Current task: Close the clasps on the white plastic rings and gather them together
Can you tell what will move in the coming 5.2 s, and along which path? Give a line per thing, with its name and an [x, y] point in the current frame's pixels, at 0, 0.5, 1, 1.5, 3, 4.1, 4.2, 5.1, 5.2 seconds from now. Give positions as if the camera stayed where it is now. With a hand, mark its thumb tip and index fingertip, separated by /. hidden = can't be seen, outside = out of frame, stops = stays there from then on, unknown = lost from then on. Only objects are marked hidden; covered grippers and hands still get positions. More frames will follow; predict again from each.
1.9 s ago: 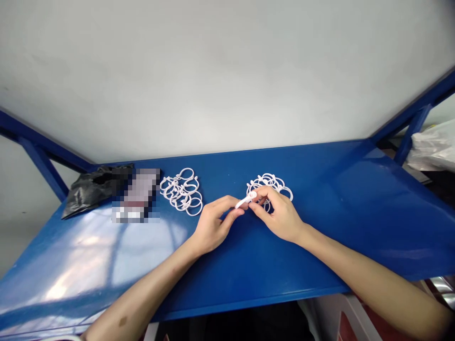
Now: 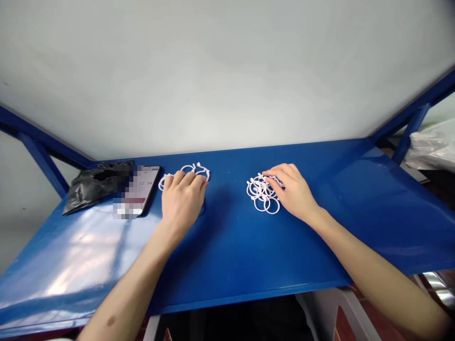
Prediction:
white plastic ring: hidden [241, 202] [243, 202] [242, 213] hidden hidden hidden hidden hidden
white plastic ring: [202, 173] [202, 173] [202, 173] [202, 173] [242, 199] [247, 215] [250, 214] hidden hidden
left hand: [207, 181]/[205, 185] [244, 216]/[249, 217] [236, 199]/[237, 200] [233, 207]/[243, 212] [244, 216]/[249, 213] [243, 214]/[245, 220] [242, 212]/[244, 213] [192, 191]/[201, 189] [185, 195]/[201, 189]
right hand: [267, 179]/[262, 175] [249, 209]/[246, 204] [251, 208]/[243, 199] [252, 213]/[240, 215] [248, 210]/[249, 211] [250, 215]/[247, 219] [256, 208]/[248, 210] [281, 178]/[283, 177] [281, 176]/[281, 174]

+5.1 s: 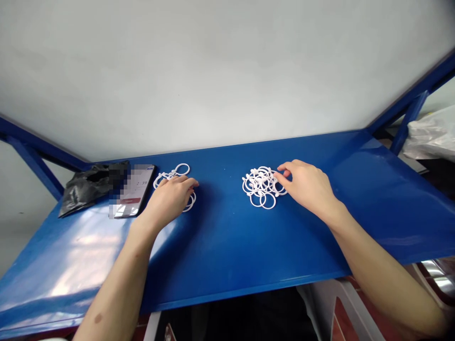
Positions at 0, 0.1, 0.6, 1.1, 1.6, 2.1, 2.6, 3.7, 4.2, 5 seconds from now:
white plastic ring: hidden hidden hidden [214, 195] [232, 213] [242, 199] [241, 206] [245, 206] [242, 204] hidden
left hand: [188, 189]/[197, 187] [181, 193]/[197, 187] [196, 187]/[202, 186] [226, 193]/[228, 189] [239, 207]/[246, 199] [238, 201]/[238, 193] [236, 201]/[235, 201] [235, 201]/[236, 203] [240, 201]/[240, 201] [210, 188]/[218, 181]
right hand: [277, 173]/[279, 172] [277, 171]/[277, 169] [254, 191]/[252, 193] [241, 212]/[237, 203] [240, 212]/[238, 212] [240, 210]/[243, 210] [237, 215]/[238, 193] [239, 217]/[237, 198] [248, 202]/[244, 203] [265, 186]/[256, 188]

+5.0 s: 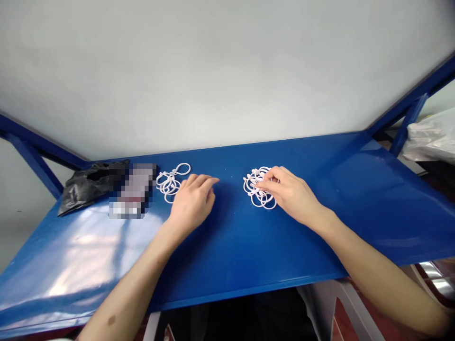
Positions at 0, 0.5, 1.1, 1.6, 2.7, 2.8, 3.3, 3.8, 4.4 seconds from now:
white plastic ring: [205, 195] [210, 194] [229, 202] [244, 197] [240, 208] [241, 208] hidden hidden hidden
left hand: [211, 188]/[219, 180] [207, 187]/[205, 189] [225, 195]/[221, 202] [241, 206]/[239, 208] [240, 205]/[242, 212] [240, 206]/[243, 212] [224, 194]/[227, 186] [216, 191]/[221, 190] [222, 195]/[224, 193]
right hand: [267, 186]/[258, 188] [267, 188]/[261, 182] [246, 209]/[231, 206] [246, 206]/[248, 210] [249, 211]/[245, 213] [248, 214]/[242, 215] [264, 176]/[257, 173] [263, 180]/[259, 182] [258, 191]/[255, 191]

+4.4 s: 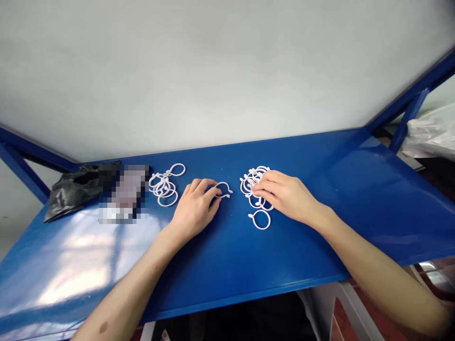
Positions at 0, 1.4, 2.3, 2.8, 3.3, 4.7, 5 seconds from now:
white plastic ring: [223, 190] [238, 208] [244, 205] hidden hidden hidden hidden
white plastic ring: [177, 170] [177, 170] [177, 170] [177, 169] [198, 172] [244, 203] [242, 201]
left hand: [218, 196]/[220, 194] [237, 208]/[242, 207] [233, 197]/[239, 190] [184, 179]/[185, 172] [199, 178]/[199, 179] [230, 200]/[236, 194] [174, 172]/[182, 169]
right hand: [255, 192]/[252, 192] [243, 211]/[241, 215] [247, 201]/[240, 200] [252, 196]/[249, 196] [247, 203]/[240, 194] [245, 199]/[242, 199] [249, 191]/[248, 189]

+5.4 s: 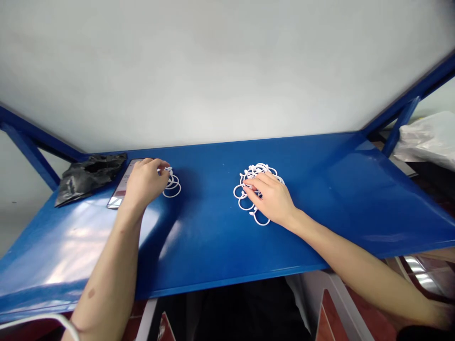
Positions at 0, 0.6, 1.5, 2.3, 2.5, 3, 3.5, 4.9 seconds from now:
white plastic ring: hidden [166, 178] [232, 186] [236, 186] [239, 194] [237, 190] [234, 199] [227, 182]
left hand: [164, 171]/[169, 168] [175, 180]/[170, 178] [229, 195]/[231, 196] [234, 194]/[231, 197] [243, 205]/[239, 205] [232, 192]/[235, 190] [230, 195]/[236, 201] [187, 177]/[187, 174]
right hand: [245, 187]/[243, 186] [244, 192]/[240, 193] [237, 203]/[235, 197] [236, 203]/[239, 194] [235, 207]/[239, 198] [244, 196]/[237, 187] [243, 203]/[233, 202] [245, 189]/[242, 188]

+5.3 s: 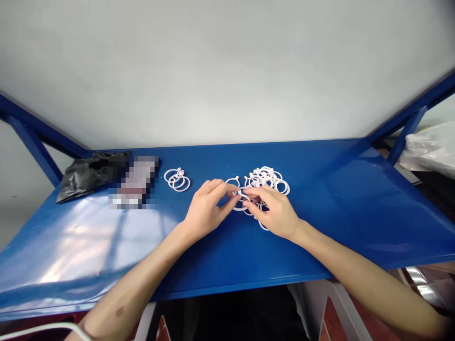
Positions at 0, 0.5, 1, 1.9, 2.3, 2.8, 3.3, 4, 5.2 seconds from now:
white plastic ring: hidden hidden hidden [242, 192] [245, 194] [241, 200] [240, 205] hidden hidden
white plastic ring: hidden hidden hidden [176, 178] [176, 178] [176, 178] [176, 178] [183, 174] [243, 196]
left hand: [237, 194]/[238, 193] [238, 196]/[239, 200] [239, 198]/[235, 197] [239, 206]/[236, 214] [235, 195]/[234, 187] [238, 200]/[237, 202] [237, 201]/[236, 209] [185, 177]/[185, 171] [237, 198]/[241, 189]
right hand: [245, 202]/[242, 193] [247, 202]/[244, 202] [249, 198]/[243, 197] [245, 204]/[243, 194] [252, 199]/[250, 199] [247, 204]/[241, 201] [249, 206]/[239, 206] [253, 192]/[247, 184] [248, 199]/[246, 196]

